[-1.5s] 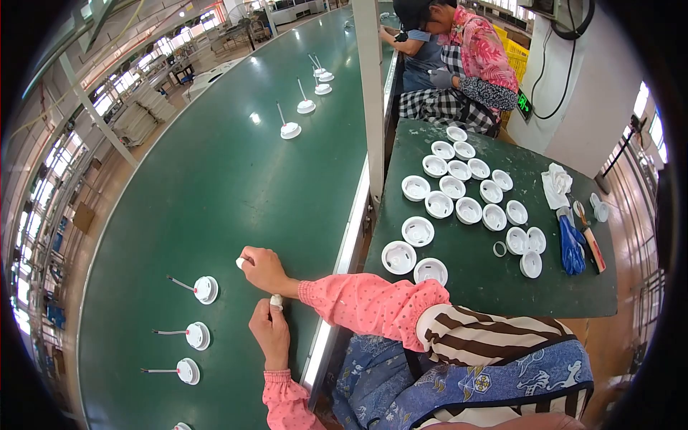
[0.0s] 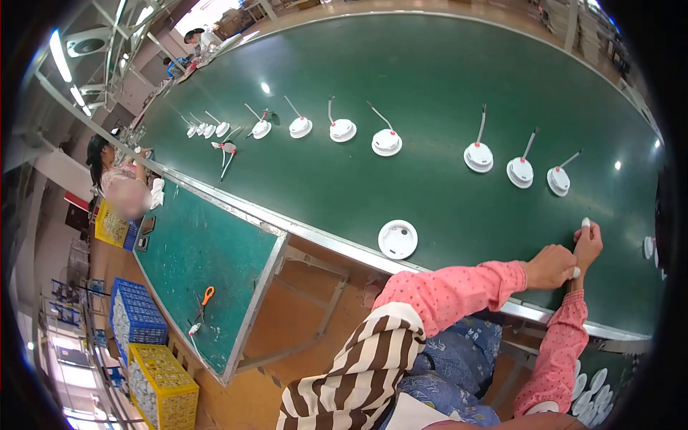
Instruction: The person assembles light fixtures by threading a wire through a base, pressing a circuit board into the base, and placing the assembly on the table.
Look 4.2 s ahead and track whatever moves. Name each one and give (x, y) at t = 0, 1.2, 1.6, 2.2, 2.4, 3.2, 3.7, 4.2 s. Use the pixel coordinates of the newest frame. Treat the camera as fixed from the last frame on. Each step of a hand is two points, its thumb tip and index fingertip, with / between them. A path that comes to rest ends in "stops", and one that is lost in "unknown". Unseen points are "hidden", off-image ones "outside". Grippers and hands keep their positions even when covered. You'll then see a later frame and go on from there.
circuit board with white wire: (229, 149) hidden hidden (515, 323) (521, 323) (547, 346) (595, 359) (599, 348)

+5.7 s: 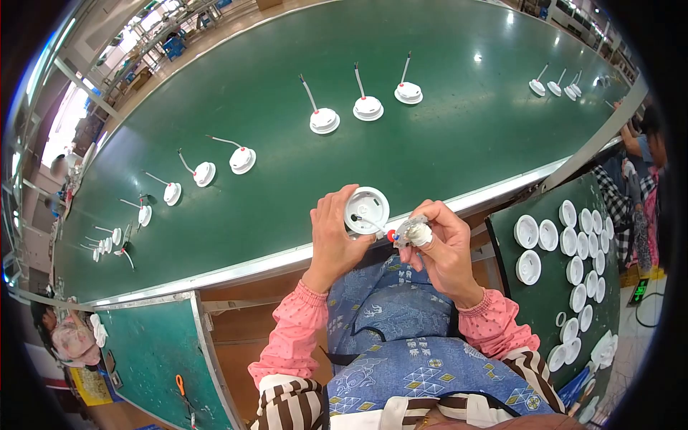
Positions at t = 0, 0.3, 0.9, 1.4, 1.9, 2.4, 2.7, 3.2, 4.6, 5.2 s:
white round plastic base: (367, 211) (390, 214) (418, 232) (432, 246) (401, 276) (392, 283) (390, 273) (389, 261) (398, 256) (404, 272)
circuit board with white wire: (410, 232) (403, 227) (414, 236) (430, 246) (415, 273) (405, 278) (398, 271) (390, 265) (395, 254) (404, 271)
left hand: (369, 232)/(357, 188) (392, 236)/(379, 189) (414, 252)/(411, 203) (389, 260)/(403, 203) (381, 282)/(388, 276) (372, 290)/(381, 286) (371, 289)/(375, 267) (384, 285)/(372, 251) (390, 270)/(381, 241) (389, 282)/(389, 254)
right hand: (416, 227)/(410, 224) (414, 228)/(413, 222) (431, 241)/(428, 229) (445, 254)/(443, 230) (406, 296)/(397, 261) (399, 302)/(386, 267) (391, 289)/(378, 251) (412, 269)/(403, 255) (409, 255)/(406, 240) (408, 263)/(406, 252)

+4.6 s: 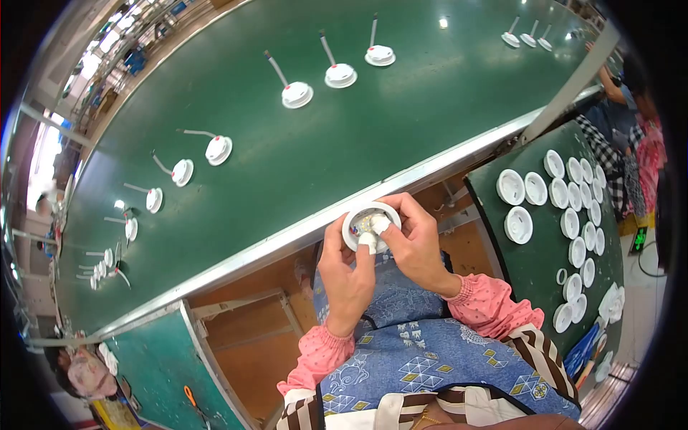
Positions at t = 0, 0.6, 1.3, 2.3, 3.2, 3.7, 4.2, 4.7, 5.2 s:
white round plastic base: (371, 227) (386, 239) (407, 239) (262, 114) (276, 110) stops
circuit board with white wire: (370, 226) (381, 242) (388, 253) (240, 120) (258, 113) stops
circuit board with white wire: (128, 213) (128, 213) (128, 213) (128, 213) hidden hidden (143, 199) (311, 234) (342, 250)
left hand: (366, 243)/(352, 214) (367, 256)/(362, 226) (352, 258)/(360, 251) (253, 143)/(253, 133) unknown
right hand: (383, 224)/(377, 209) (384, 233)/(380, 222) (386, 252)/(374, 241) (401, 225)/(384, 215) unknown

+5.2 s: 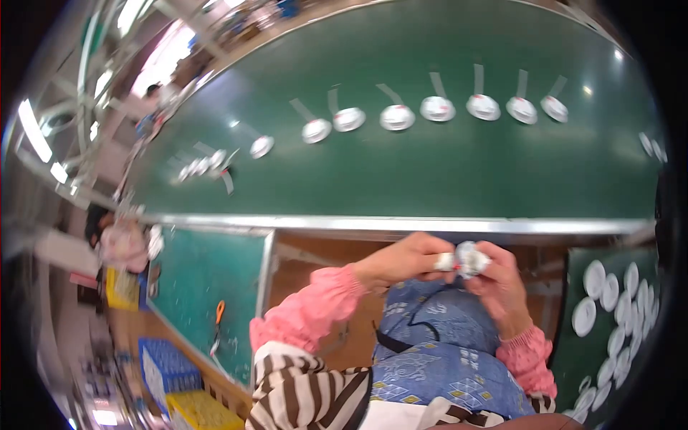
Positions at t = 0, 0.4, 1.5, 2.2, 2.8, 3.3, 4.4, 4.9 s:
white round plastic base: (595, 278) (595, 278) (597, 259) (520, 235) (531, 256) (535, 265) (548, 276) (530, 284)
circuit board with white wire: (469, 259) (493, 249) (624, 353) (561, 277) (556, 264) (552, 269) (561, 285) (545, 293)
left hand: (456, 262)/(449, 281) (433, 260)/(439, 254) (582, 272)/(606, 242) (506, 256)/(526, 209) (516, 277)/(541, 230) (524, 287)/(547, 239) (527, 289)/(527, 271) (507, 292)/(504, 293)
right hand: (478, 259)/(468, 255) (506, 251)/(496, 242) (615, 365)/(612, 353) (555, 290)/(550, 279) (547, 279)/(553, 271) (541, 284)/(549, 275) (558, 295)/(562, 290) (538, 306)/(553, 277)

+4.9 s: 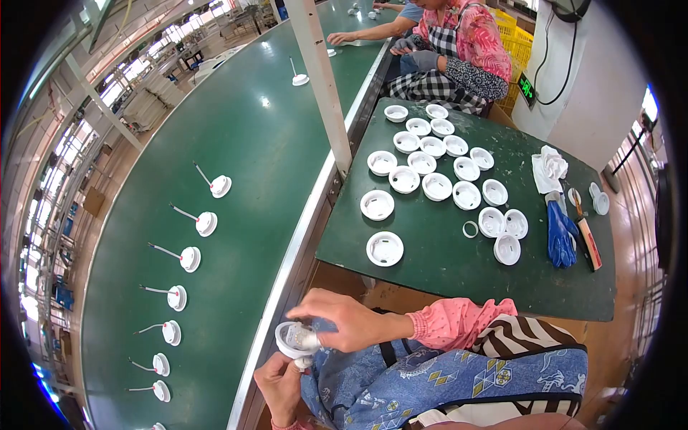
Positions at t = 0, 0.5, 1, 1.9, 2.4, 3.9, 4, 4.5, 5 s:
white round plastic base: (297, 339) (305, 357) (306, 368) (309, 361) (311, 352) (299, 358) (299, 358) (296, 359) (296, 368)
circuit board with white wire: (300, 336) (309, 350) (309, 363) hidden hidden (298, 356) (298, 356) (295, 358) (295, 369)
left hand: (301, 357)/(303, 359) (300, 371)/(309, 370) (299, 379)/(304, 376) (308, 376)/(317, 372) (314, 369)/(322, 364) (301, 362)/(294, 354) (300, 363)/(294, 355) (292, 364)/(279, 353) (295, 374)/(281, 360)
right hand: (318, 338)/(293, 320) (318, 367)/(284, 353) (319, 385)/(290, 367) (303, 364)/(296, 360) (307, 353)/(301, 350) (308, 348)/(294, 343) (308, 348)/(292, 340) (300, 350)/(290, 346) (292, 360)/(286, 357)

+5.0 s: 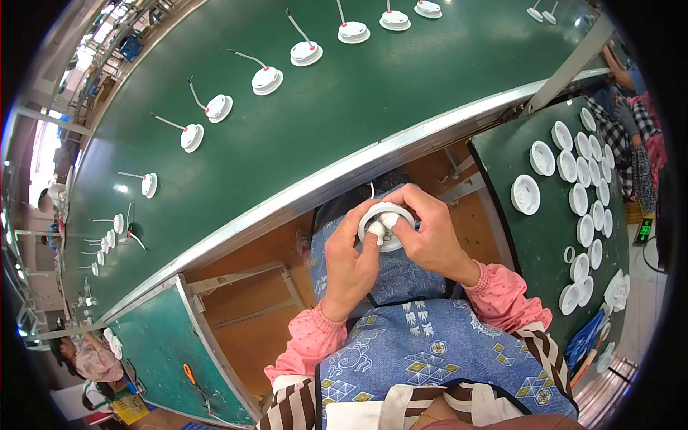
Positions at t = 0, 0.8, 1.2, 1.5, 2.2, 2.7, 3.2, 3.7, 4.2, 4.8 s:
white round plastic base: (386, 227) (381, 222) (384, 231) (388, 220) (381, 222) (369, 231) (366, 235) (364, 236) (360, 227) (370, 223)
circuit board with white wire: (385, 227) (380, 221) (384, 231) (388, 219) (381, 220) (369, 230) (366, 234) (364, 234) (358, 225) (366, 217)
left hand: (374, 232)/(374, 205) (367, 224)/(366, 199) (368, 229)/(374, 206) (375, 215)/(376, 193) (369, 218)/(369, 205) (356, 226)/(355, 200) (352, 231)/(355, 210) (350, 228)/(351, 208) (354, 236)/(347, 210) (340, 245)/(344, 203)
right hand: (393, 216)/(391, 207) (390, 212)/(385, 201) (393, 224)/(389, 211) (398, 212)/(393, 201) (388, 210)/(383, 202) (381, 223)/(368, 210) (377, 227)/(365, 215) (375, 228)/(362, 214) (371, 221)/(362, 205) (381, 213)/(367, 198)

